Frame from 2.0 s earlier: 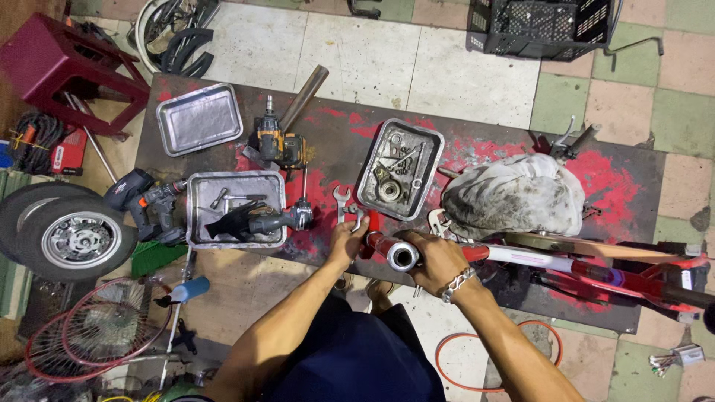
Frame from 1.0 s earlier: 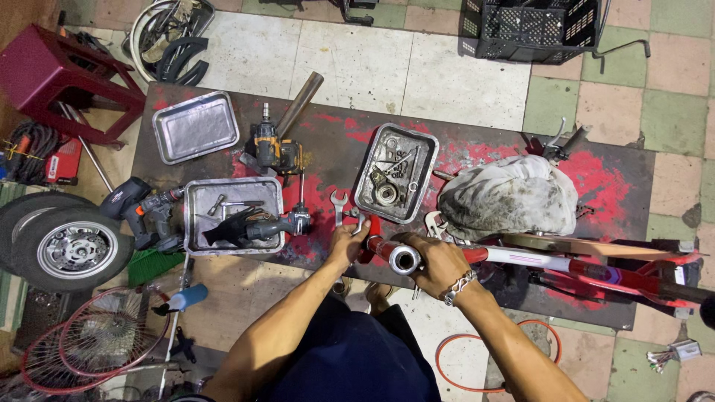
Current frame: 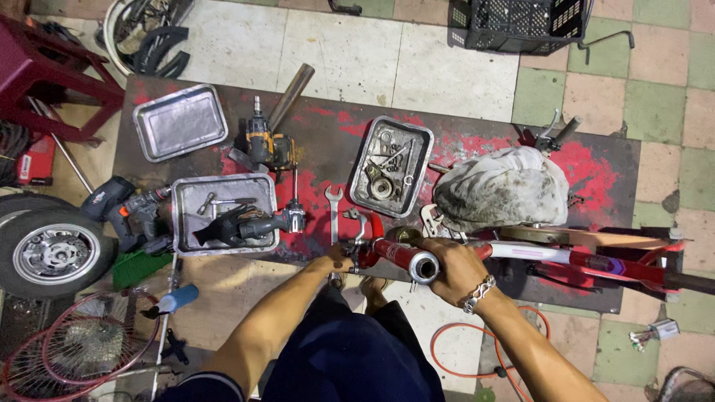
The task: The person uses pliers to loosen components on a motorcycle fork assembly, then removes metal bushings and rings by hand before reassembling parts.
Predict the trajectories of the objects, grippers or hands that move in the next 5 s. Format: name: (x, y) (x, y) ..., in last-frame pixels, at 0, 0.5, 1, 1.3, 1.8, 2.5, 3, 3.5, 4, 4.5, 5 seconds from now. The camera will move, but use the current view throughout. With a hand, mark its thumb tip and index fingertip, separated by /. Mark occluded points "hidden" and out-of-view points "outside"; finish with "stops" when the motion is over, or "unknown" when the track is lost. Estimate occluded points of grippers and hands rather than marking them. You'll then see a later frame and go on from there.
red and white bicycle frame: (527, 252) (524, 249) (529, 254) (525, 254) (528, 255) (528, 244) (527, 237) (528, 239) (525, 244) (528, 244) (522, 241)
left hand: (362, 257)/(360, 256) (370, 255)/(374, 260) (368, 257)/(371, 257) (366, 259)/(369, 257) (365, 257)/(364, 257) (361, 234)/(358, 210) (363, 226)/(363, 241) (374, 230)/(365, 248) (373, 230)/(361, 251) (371, 231)/(362, 249) (367, 230)/(361, 249)

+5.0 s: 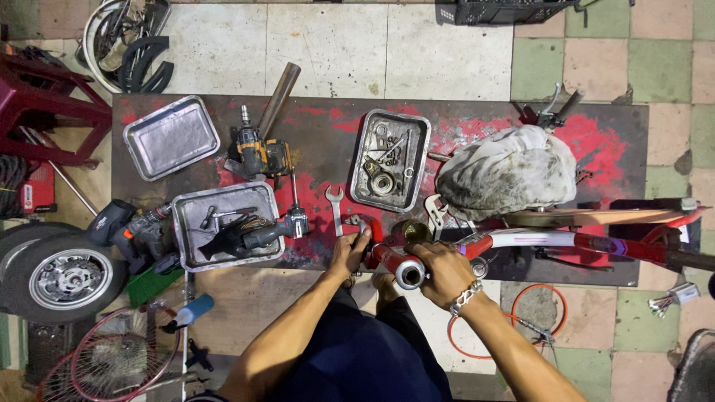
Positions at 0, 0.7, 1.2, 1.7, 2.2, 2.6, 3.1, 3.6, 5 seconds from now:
red and white bicycle frame: (530, 238) (519, 232) (526, 233) (515, 228) (519, 232) (522, 237) (524, 241) (524, 237) (521, 234)
silver groove-joint pliers: (437, 224) (437, 224) (433, 235) (431, 229) (430, 308) (409, 335) (401, 319) (400, 315) (425, 285)
left hand: (367, 232)/(364, 250) (361, 228)/(364, 245) (359, 228)/(363, 251) (356, 227)/(356, 250) (362, 219)/(357, 243) stops
right hand: (425, 277)/(412, 247) (434, 305)/(442, 287) (408, 265)/(416, 258) (406, 245)/(412, 243) (429, 330)/(424, 330) (411, 383)/(398, 376) (403, 354)/(386, 340) (388, 357)/(384, 358) (418, 310)/(422, 305)

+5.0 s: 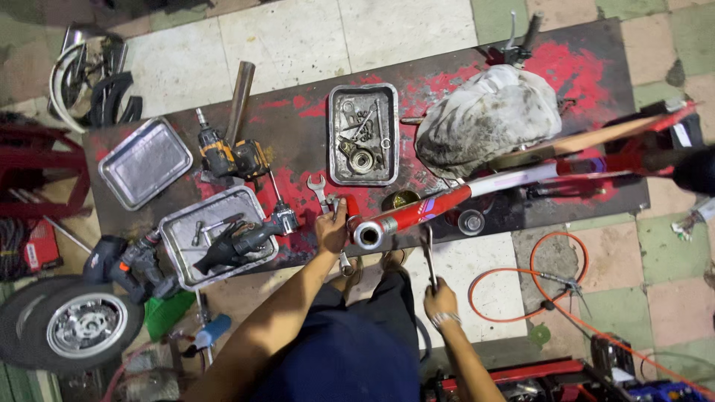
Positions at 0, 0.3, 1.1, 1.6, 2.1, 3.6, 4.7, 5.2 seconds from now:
red and white bicycle frame: (512, 179) (506, 196) (511, 186) (506, 194) (510, 195) (499, 193) (510, 186) (510, 186)
red fork with brake caliper: (350, 216) (343, 226) (353, 221) (346, 230) (345, 232) (339, 226) (339, 220) (345, 217)
silver groove-joint pliers: (430, 257) (425, 210) (422, 198) stops
left hand: (344, 200)/(347, 227) (334, 216)/(339, 239) (345, 211)/(348, 237) (344, 213)/(342, 229) (336, 217)/(342, 240) (332, 211)/(338, 233) (321, 217)/(322, 218) (312, 232)/(308, 229)
right hand: (429, 283)/(433, 278) (422, 239)/(432, 236) (414, 252)/(430, 221) (389, 252)/(372, 225) (395, 254)/(378, 224) (378, 248)/(367, 222) (397, 252)/(418, 215) (415, 285)/(421, 266)

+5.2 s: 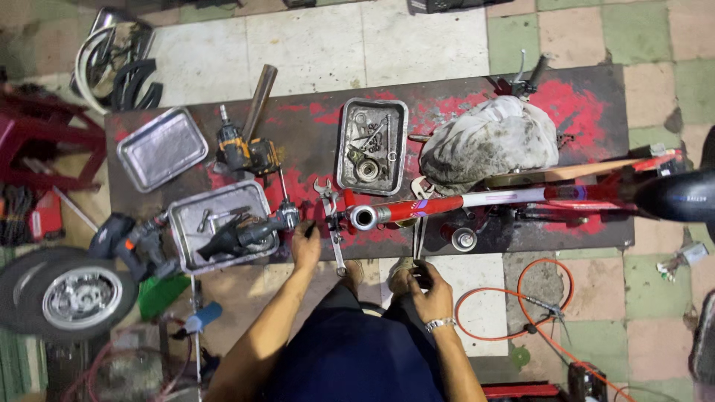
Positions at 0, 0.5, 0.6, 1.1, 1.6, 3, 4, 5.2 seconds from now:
flat metal bracket with holes: (421, 275) (399, 256) (407, 260) hidden hidden (455, 254) (394, 245) (388, 268)
metal ring washer: (359, 118) (359, 118) (359, 118) (359, 118) (371, 170) (348, 160) (361, 251) (355, 252)
left hand: (317, 223)/(313, 220) (344, 183)/(334, 176) (351, 171)/(344, 164) (361, 151)/(361, 144) (377, 182)/(376, 176) (358, 177)/(358, 148) (351, 259)/(355, 240) (346, 256)/(348, 251)
right hand: (409, 279)/(416, 263) (393, 260)/(396, 252) (395, 263)/(399, 260) (400, 288)/(405, 285) (406, 235)/(398, 239) (441, 252)/(447, 254) (377, 256)/(381, 246) (372, 272)/(380, 268)

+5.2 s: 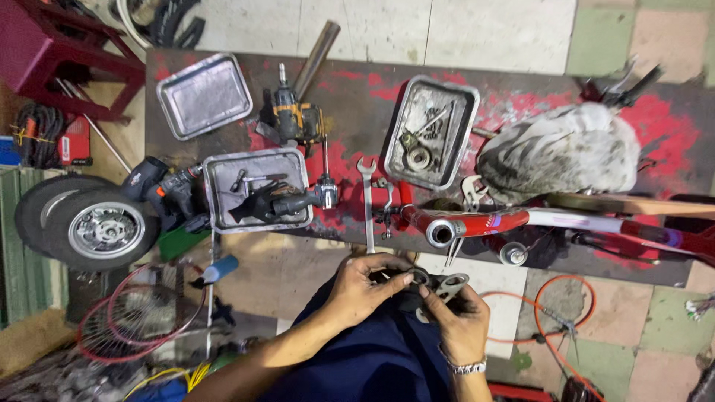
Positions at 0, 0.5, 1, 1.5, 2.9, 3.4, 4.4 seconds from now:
flat metal bracket with holes: (442, 293) (446, 298) (442, 296) (447, 276) (453, 268) (452, 266) (426, 251)
metal ring washer: (417, 277) (421, 279) (417, 281) (421, 264) (432, 235) (432, 233) hidden
left hand: (407, 281)/(408, 274) (415, 276)/(415, 263) (413, 278)/(408, 270) (431, 275)/(422, 242) (427, 256)/(434, 223) (430, 254)/(433, 225) (415, 286)/(409, 224)
right hand: (425, 294)/(433, 290) (430, 297)/(437, 283) (425, 299)/(429, 289) (431, 279)/(429, 274) (442, 273)/(440, 267) (450, 270)/(441, 262) (446, 277)/(446, 262)

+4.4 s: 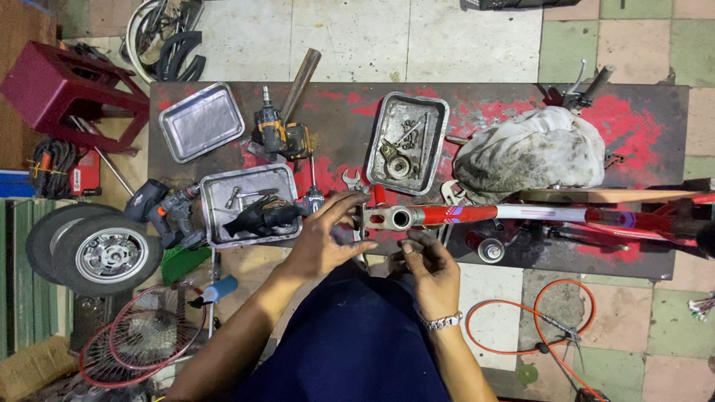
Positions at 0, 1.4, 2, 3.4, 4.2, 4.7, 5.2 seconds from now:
left hand: (375, 249)/(366, 194) (381, 220)/(369, 189) (384, 218)/(366, 190) (396, 215)/(394, 217) stops
right hand: (408, 246)/(409, 236) (405, 230)/(414, 214) (407, 233)/(414, 215) (387, 227)/(392, 212) (418, 237)/(430, 213) (408, 234)/(404, 211) (411, 234)/(403, 210)

